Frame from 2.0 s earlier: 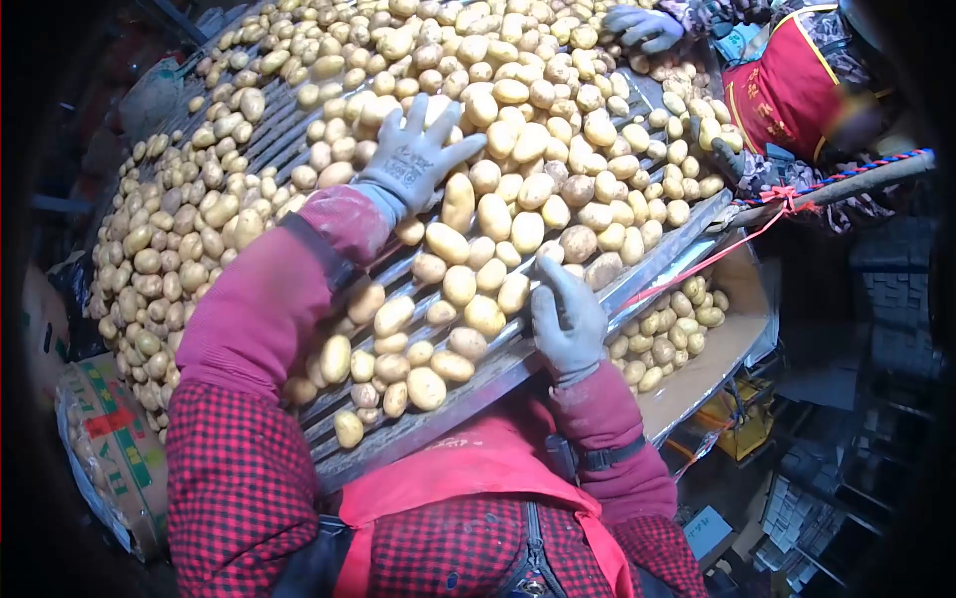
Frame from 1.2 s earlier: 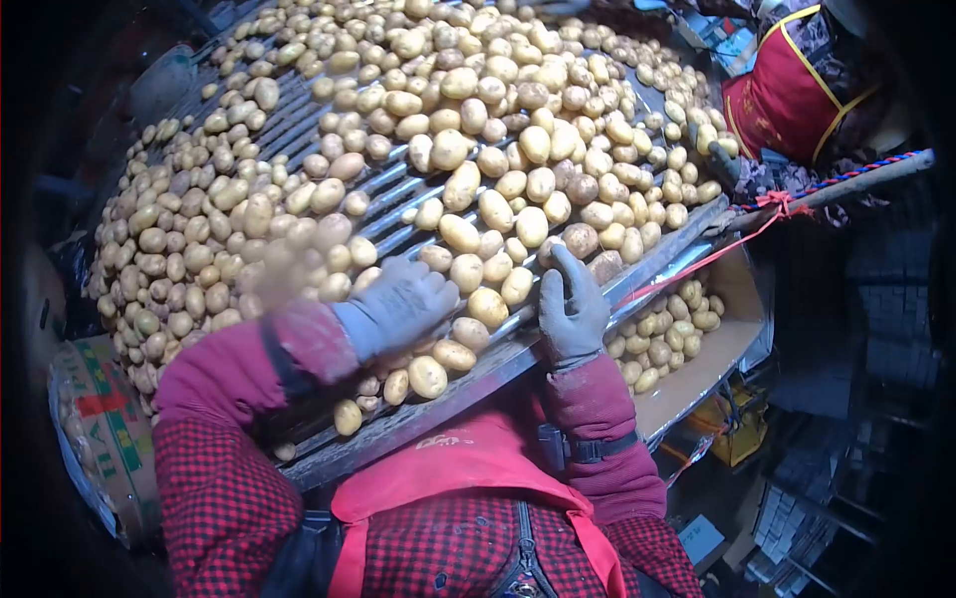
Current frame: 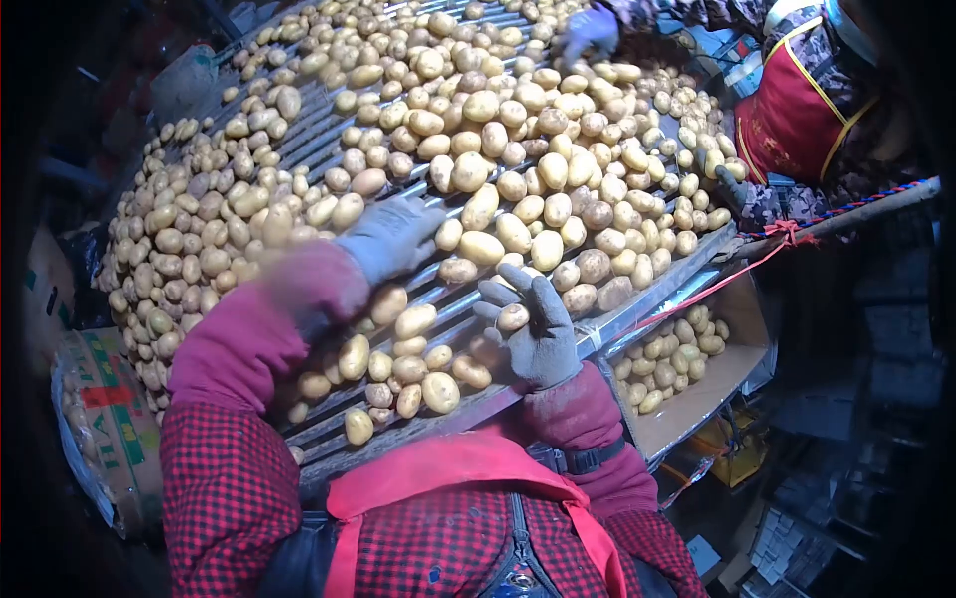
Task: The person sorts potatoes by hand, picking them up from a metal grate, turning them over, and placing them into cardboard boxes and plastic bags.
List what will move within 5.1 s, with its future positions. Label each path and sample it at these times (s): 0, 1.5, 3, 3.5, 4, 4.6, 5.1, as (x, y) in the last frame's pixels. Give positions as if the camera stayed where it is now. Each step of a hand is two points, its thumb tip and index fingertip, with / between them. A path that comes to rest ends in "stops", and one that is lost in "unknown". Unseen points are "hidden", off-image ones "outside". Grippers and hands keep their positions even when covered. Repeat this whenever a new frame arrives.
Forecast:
handful of small yellow potatoes: (512, 317) (536, 236) (475, 244) stops
left hand: (429, 247)/(435, 224) (489, 192)/(496, 145) (342, 187)/(337, 175) (483, 316)/(478, 260) (382, 274)/(362, 224) (305, 185)/(296, 153) (297, 186)/(316, 158)
right hand: (534, 297)/(505, 270) (567, 219)/(519, 193) (509, 210)/(466, 190) (493, 222)/(447, 203) (509, 210)/(464, 198) stops

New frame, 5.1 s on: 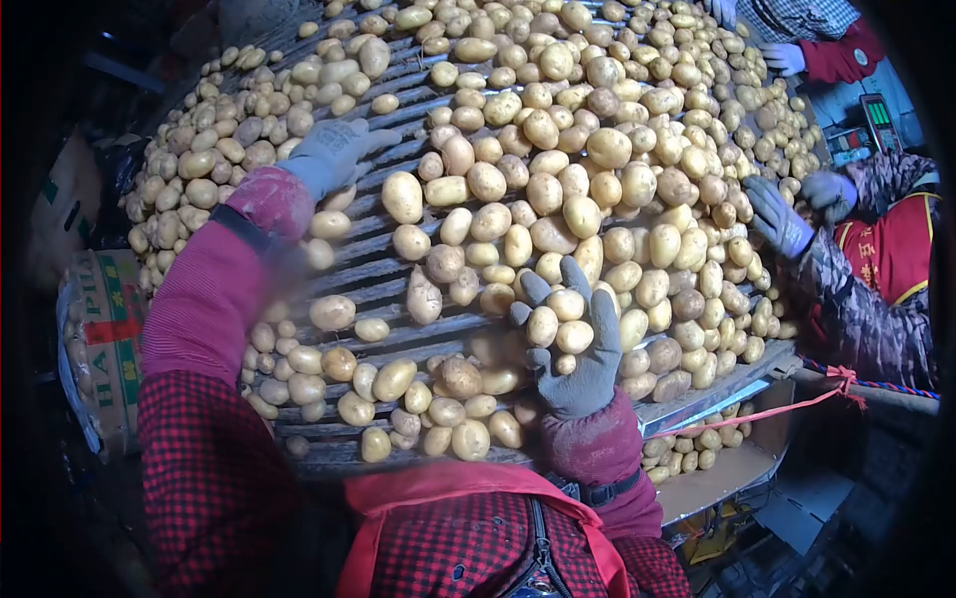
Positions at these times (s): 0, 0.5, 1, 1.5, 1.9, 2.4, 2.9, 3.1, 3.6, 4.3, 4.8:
handful of small yellow potatoes: (562, 324) (553, 333) (589, 329) (600, 324) (606, 337) (606, 328) (611, 331) (610, 332) (609, 330) (610, 341) (669, 495)
oval yellow potato: hidden hidden hidden hidden hidden hidden hidden hidden hidden (491, 206) (650, 420)
left hand: (364, 165)/(394, 136) (535, 286)/(552, 250) (472, 334)/(481, 276) (409, 164)/(415, 133) (444, 232)/(439, 202) (443, 308)/(459, 285) (476, 263)/(498, 236) (472, 287)/(518, 272) (496, 251)/(506, 227) (487, 226)/(493, 184) (635, 447)/(662, 387)
right hand: (608, 298)/(560, 263) (583, 347)/(576, 279) (633, 308)/(597, 259) (655, 309)/(612, 256) (629, 345)/(621, 269) (586, 328)/(618, 268) (578, 325)/(604, 270) (590, 333)/(641, 274) (588, 328)/(593, 274) (581, 344)/(630, 281) (704, 502)/(712, 453)

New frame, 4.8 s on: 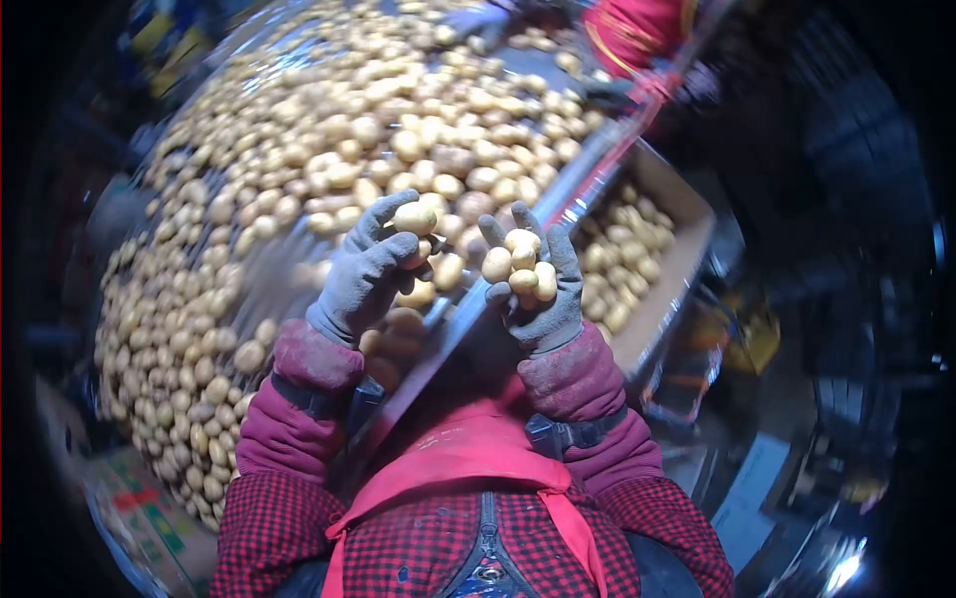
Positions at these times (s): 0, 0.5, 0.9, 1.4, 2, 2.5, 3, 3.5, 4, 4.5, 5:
handful of small yellow potatoes: (520, 266) (660, 364) (710, 383) (747, 479) (735, 471) (711, 534) (749, 419) (760, 272) hidden hidden hidden
oval yellow potato: (414, 218) (628, 309) (690, 341) (710, 464) hidden hidden hidden hidden hidden hidden hidden
small brownish potato: (417, 253) (616, 333) (679, 356) hidden hidden hidden hidden hidden hidden hidden hidden
left hand: (408, 237)/(412, 197) (626, 323)/(627, 295) (690, 349)/(688, 329) (700, 462)/(715, 459) (728, 468)/(743, 469) (699, 496)/(706, 494) (733, 437)/(750, 425) (769, 307)/(787, 277) (636, 355)/(654, 313) (322, 412)/(273, 376) (385, 288)/(391, 245)
right hand: (551, 241)/(521, 207) (693, 351)/(677, 325) (735, 379)/(728, 356) (761, 491)/(766, 471) (750, 485)/(751, 467) (719, 541)/(723, 534) (713, 419)/(720, 406) (777, 281)/(767, 267) (731, 256)/(713, 236) (464, 301)/(446, 276) (417, 305)/(409, 280)

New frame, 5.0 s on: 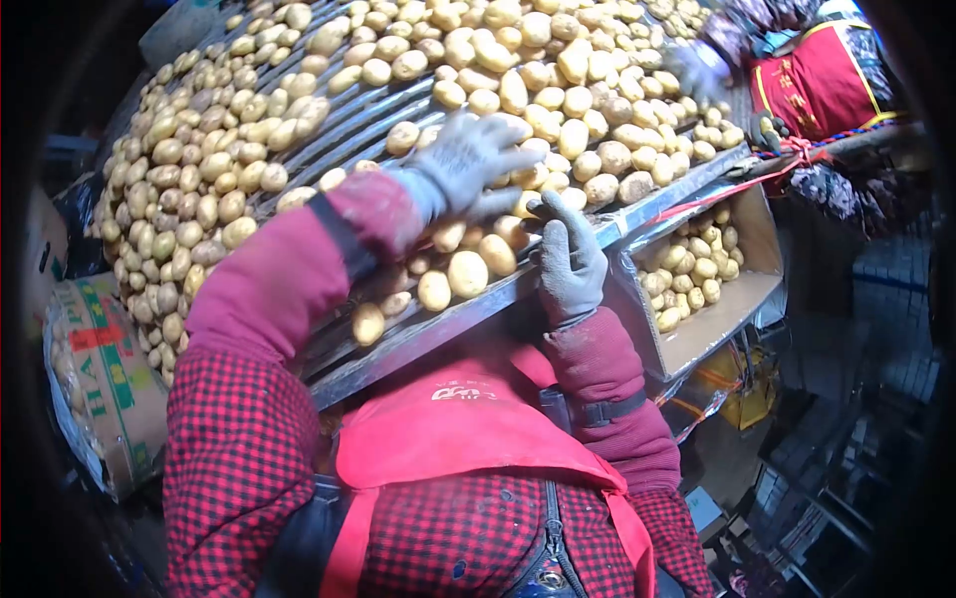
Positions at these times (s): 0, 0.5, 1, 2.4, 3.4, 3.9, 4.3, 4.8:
small pale potato: hidden hidden hidden (496, 283) (578, 362) (632, 411) (658, 436) hidden
left hand: (510, 192)/(540, 151) (395, 222)/(408, 182) (420, 153)/(430, 108) (425, 307)/(428, 267) (522, 203)/(538, 170) (688, 494)/(712, 482) (682, 367)/(702, 340) (522, 304)/(528, 250)
right hand: (549, 225)/(547, 196) (541, 229)/(545, 197) (481, 232)/(473, 218) (514, 250)/(465, 244) (597, 341)/(568, 333) (634, 412)/(626, 393) (684, 428)/(675, 404) (774, 309)/(764, 283)

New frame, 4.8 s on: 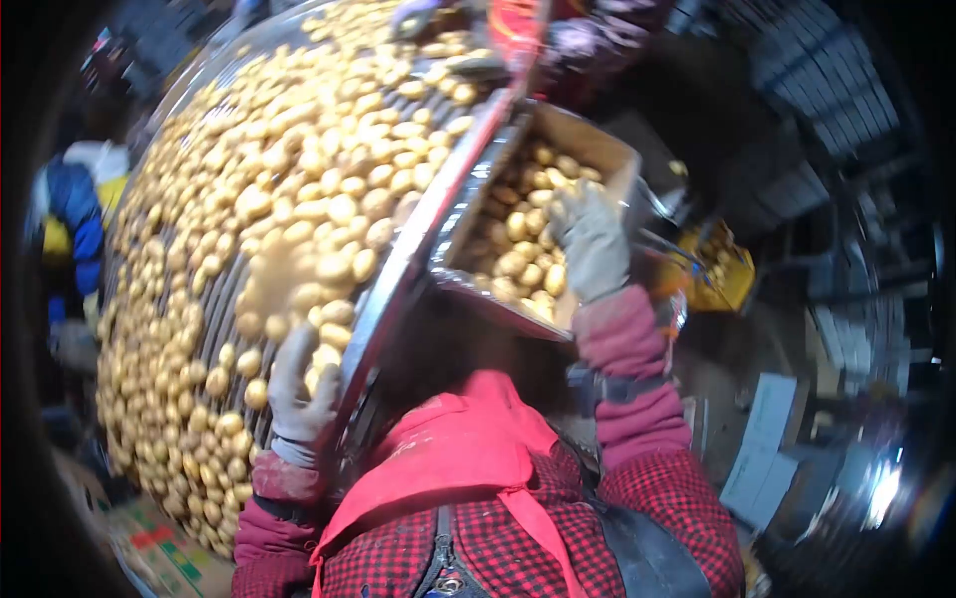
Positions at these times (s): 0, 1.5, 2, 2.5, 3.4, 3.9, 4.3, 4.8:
handful of blemished potatoes: hidden hidden (265, 310) (369, 299) (333, 328) (360, 319) (545, 341) hidden
left hand: (330, 369)/(308, 331) (256, 320)/(242, 278) (251, 317)/(218, 272) (279, 357)/(271, 332) (311, 334)/(284, 290) (350, 347)/(313, 280) (378, 332)/(374, 288) (408, 340)/(409, 294)
right hand: (591, 199)/(571, 185) (285, 342)/(280, 338) (271, 262)/(263, 260) (374, 255)/(340, 263) (344, 333)/(323, 299) (353, 324)/(342, 284) (585, 320)/(548, 296) (665, 427)/(662, 418)

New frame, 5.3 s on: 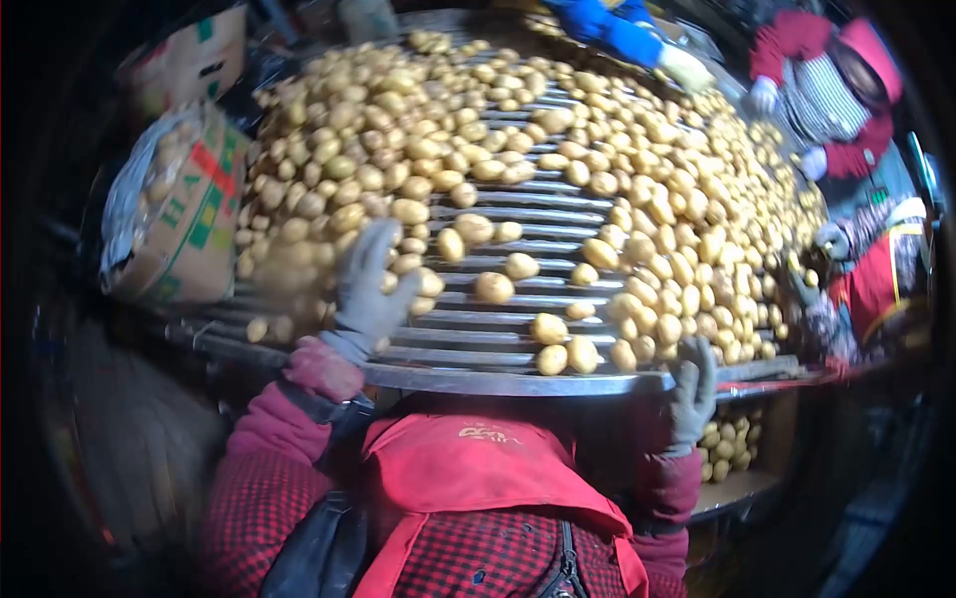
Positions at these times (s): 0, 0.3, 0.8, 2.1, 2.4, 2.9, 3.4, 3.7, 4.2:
left hand: (419, 279)/(395, 227) (365, 326)/(341, 268) (590, 265)/(614, 218) (573, 132)/(563, 100) (635, 131)/(618, 104) (688, 189)/(683, 156) (562, 184)/(550, 158) (456, 139)/(443, 109) (291, 131)/(285, 124)
right hand: (687, 370)/(696, 344) (472, 373)/(461, 351) (602, 302)/(600, 273) (577, 178)/(579, 168) (631, 178)/(630, 158) (653, 228)/(654, 200) (626, 273)/(623, 247) (624, 272)/(620, 250) (613, 267)/(611, 249)

